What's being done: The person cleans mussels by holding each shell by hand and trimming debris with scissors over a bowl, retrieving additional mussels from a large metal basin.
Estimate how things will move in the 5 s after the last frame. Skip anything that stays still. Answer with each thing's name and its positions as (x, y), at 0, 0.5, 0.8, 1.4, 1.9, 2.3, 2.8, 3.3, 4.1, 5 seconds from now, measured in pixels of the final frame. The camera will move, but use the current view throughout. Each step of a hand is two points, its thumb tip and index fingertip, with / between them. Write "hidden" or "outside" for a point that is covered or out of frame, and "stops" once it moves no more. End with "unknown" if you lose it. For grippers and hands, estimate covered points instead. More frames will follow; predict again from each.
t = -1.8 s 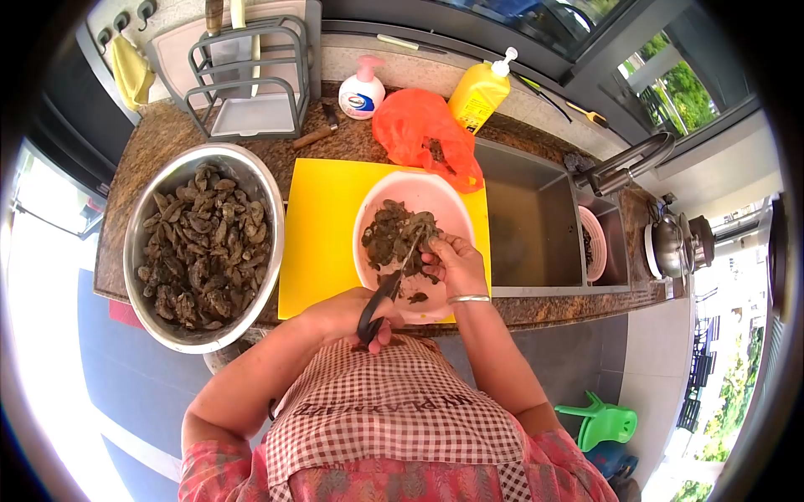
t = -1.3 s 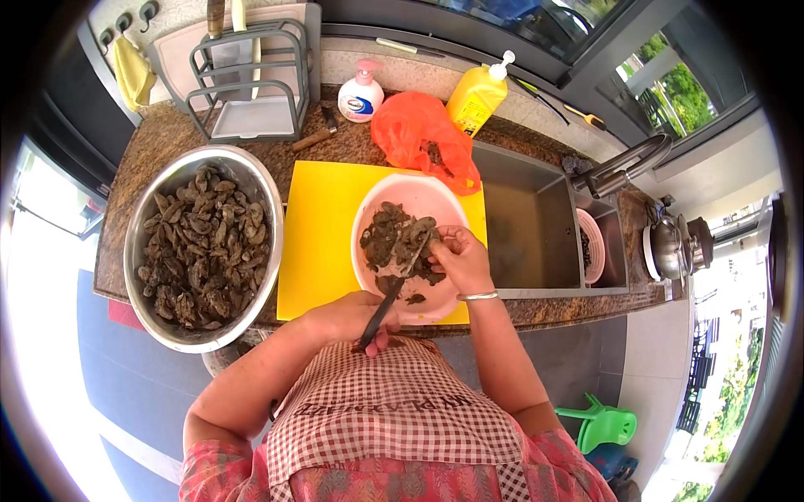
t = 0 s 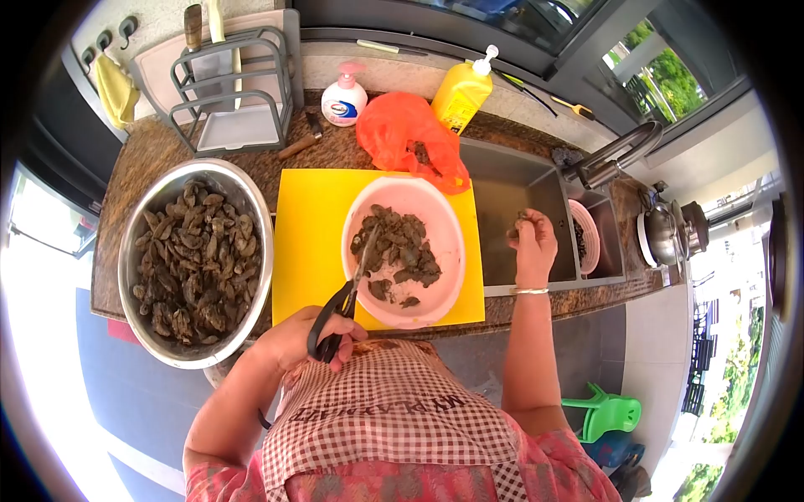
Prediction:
black-handled kitchen scissors: (350, 291) (338, 298) (338, 295) (340, 293) (337, 293) (334, 292) (370, 284) (378, 279) (359, 276) (382, 296)
muddy mussel: hidden hidden hidden hidden (394, 211) (399, 218) (418, 230) (425, 238) (507, 217) hidden
left hand: (350, 320)/(359, 340) (338, 328)/(350, 346) (344, 326)/(351, 343) (345, 327)/(351, 341) (342, 325)/(351, 338) (340, 323)/(348, 336) (378, 304)/(379, 322) (385, 303)/(380, 319) (357, 294)/(372, 320) (366, 330)/(351, 327)
right hand: (516, 223)/(519, 214) (409, 269)/(417, 252) (422, 261)/(421, 252) (421, 227)/(424, 218) (391, 219)/(399, 210) (394, 228)/(402, 218) (420, 231)/(418, 228) (424, 241)/(424, 230) (512, 219)/(513, 213) (442, 240)/(436, 228)

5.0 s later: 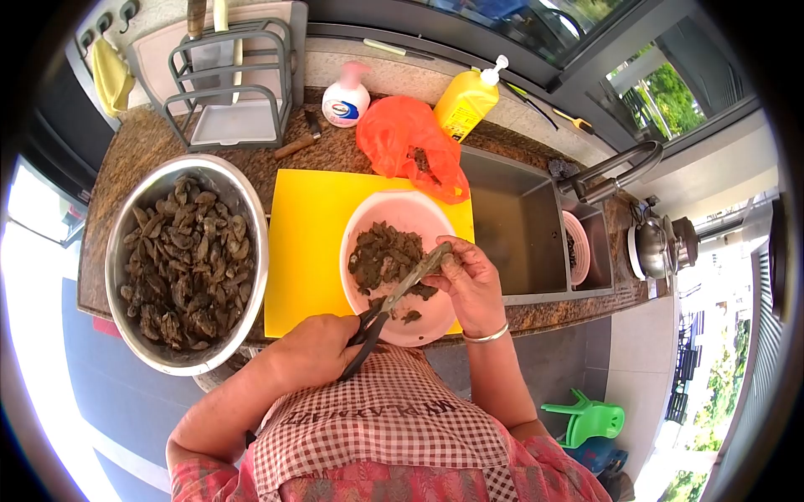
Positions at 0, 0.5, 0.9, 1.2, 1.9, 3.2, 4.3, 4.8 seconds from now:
black-handled kitchen scissors: (383, 310) (346, 297) (341, 299) (338, 300) (346, 299) (375, 305) (364, 310) (358, 307)
muddy mussel: (436, 256) (520, 237) hidden hidden hidden hidden hidden hidden
muddy mussel: hidden hidden hidden (420, 250) (413, 246) (407, 249) (404, 258) (405, 268)
left hand: (367, 344)/(350, 341) (352, 330)/(353, 342) (349, 332)/(352, 343) (344, 331)/(346, 345) (351, 332)/(353, 343) (373, 335)/(360, 348) (357, 342)/(349, 351) (341, 339)/(324, 332)
right hand: (447, 256)/(441, 243) (511, 232)/(522, 221) (401, 240)/(406, 231) (420, 256)/(425, 249) (415, 252)/(419, 248) (418, 257)/(412, 252) (410, 259)/(403, 246) (414, 271)/(405, 261)

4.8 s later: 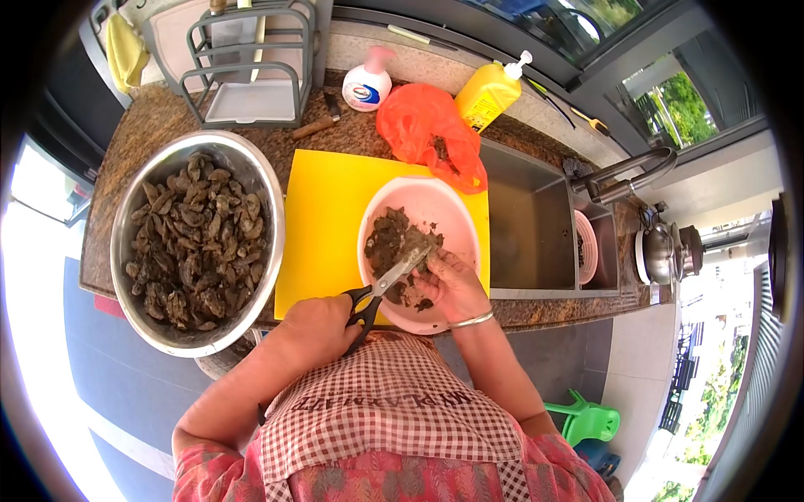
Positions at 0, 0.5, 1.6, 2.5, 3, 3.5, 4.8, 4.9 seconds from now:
black-handled kitchen scissors: (376, 291) (365, 274) (402, 290) (373, 269) (376, 282) (404, 285) (369, 273) (365, 274)
muddy mussel: (423, 255) (426, 265) (449, 246) hidden hidden hidden hidden hidden
left hand: (357, 323)/(338, 316) (357, 311)/(340, 309) (401, 304)/(401, 332) (367, 295)/(378, 322) (376, 309)/(382, 333) (401, 306)/(408, 334) (371, 290)/(387, 313) (369, 296)/(387, 317)
right hand: (434, 258)/(424, 248) (438, 261)/(424, 255) (453, 251)/(448, 243) (442, 242)/(439, 231) (439, 249)/(440, 238) (446, 237)/(443, 234) (412, 257)/(431, 240) (419, 256)/(429, 241)

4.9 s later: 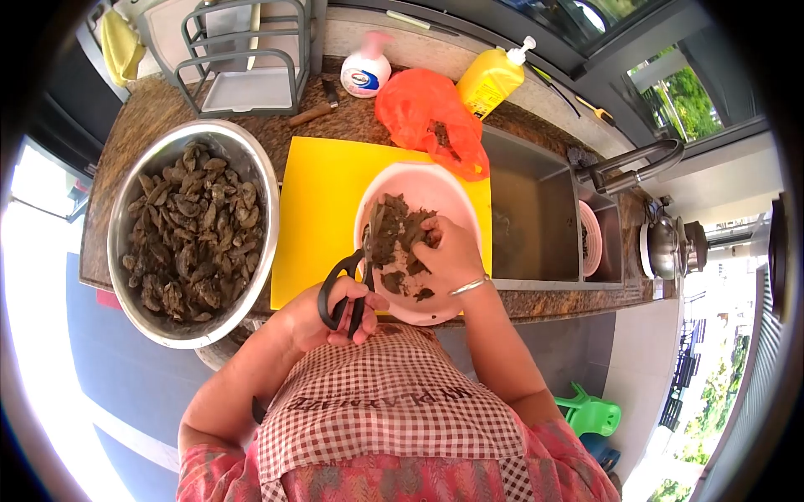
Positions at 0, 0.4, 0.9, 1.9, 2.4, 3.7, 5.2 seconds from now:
black-handled kitchen scissors: (361, 264) (385, 281) (389, 271) (372, 266) stops
muddy mussel clump: (426, 235) (430, 217) (423, 222) (444, 235) (449, 236) (424, 233) (419, 235)
left hand: (363, 286)/(383, 308) (382, 317)/(383, 337) (388, 307)/(389, 326) (365, 288)/(372, 313) (365, 294)/(372, 318) stops
right hand: (418, 244)/(428, 229) (443, 228)/(445, 214) (438, 236)/(439, 219) (457, 219)/(434, 214) (460, 226)/(436, 219) (438, 230)/(429, 224) (413, 239)/(418, 231)

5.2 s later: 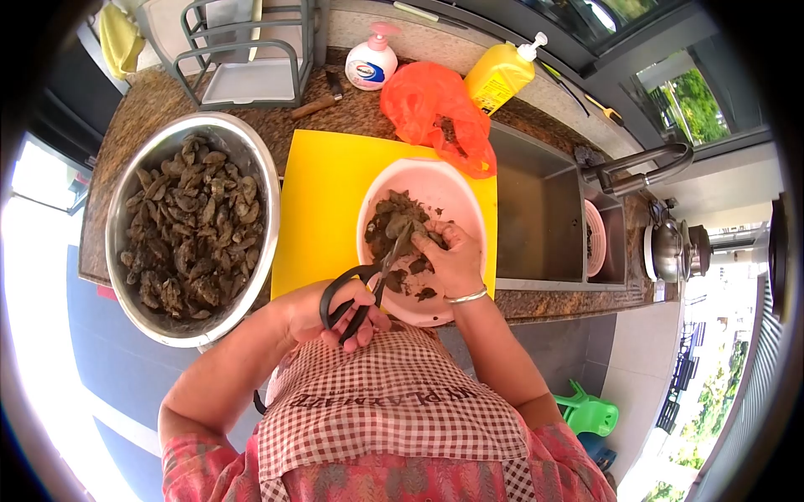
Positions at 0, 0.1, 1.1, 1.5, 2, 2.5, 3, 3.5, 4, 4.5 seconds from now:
black-handled kitchen scissors: (377, 274) (379, 269) (340, 260) (336, 264) (334, 273) (381, 287) (384, 282) (381, 279) (387, 273) (386, 273)
muddy mussel clump: (423, 233) (425, 232) (529, 228) hidden hidden hidden hidden hidden hidden hidden
muddy mussel: hidden hidden hidden (396, 221) (427, 209) (447, 208) (443, 217) (431, 234) (422, 233) (433, 225)
left hand: (371, 295)/(376, 322) (377, 288)/(375, 313) (331, 291)/(351, 324) (329, 297)/(350, 326) (331, 308)/(351, 333) (376, 324)/(377, 338) (379, 318)/(376, 328) (380, 313)/(377, 326) (396, 294)/(403, 321) (388, 303)/(393, 327)
right hand: (417, 238)/(422, 229) (415, 237)/(418, 230) (533, 217)/(528, 210) (400, 228)/(402, 208) (418, 218)/(428, 224) (443, 215)/(440, 211) (441, 235)/(449, 218) (433, 245)/(435, 230) (420, 248)/(425, 232) (425, 229)/(431, 227)

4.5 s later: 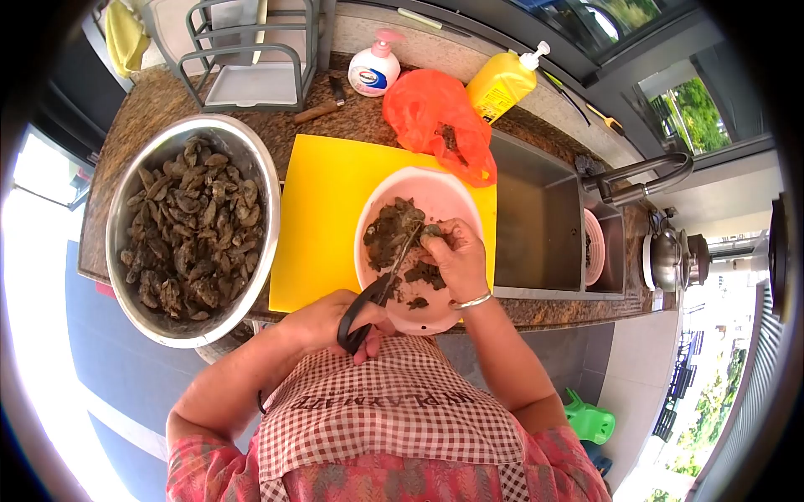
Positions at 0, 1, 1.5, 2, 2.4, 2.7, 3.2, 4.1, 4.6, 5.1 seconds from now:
black-handled kitchen scissors: (384, 280) (387, 285) (384, 293) (378, 287) (388, 294) (386, 291) (392, 281) (405, 289) (372, 302) (353, 312)
muddy mussel: (432, 233) (433, 241) (440, 243) (449, 236) (452, 232) (440, 248) (437, 256) (478, 258) hidden hidden
left hand: (386, 310)/(390, 333) (383, 321)/(385, 342) (367, 332)/(366, 319) (373, 324)/(373, 330) (377, 334)/(378, 327) (373, 327)/(373, 319) (392, 317)/(393, 328) (401, 331)/(385, 330) (392, 339)/(387, 339) (365, 350)/(359, 348)
right hand: (424, 237)/(430, 235) (438, 238)/(434, 239) (447, 240)/(442, 239) (461, 233)/(457, 231) (473, 237)/(464, 229) (455, 250)/(446, 240) (448, 262)/(443, 249) (491, 261)/(486, 244) (445, 259)/(444, 231) (427, 230)/(419, 228)

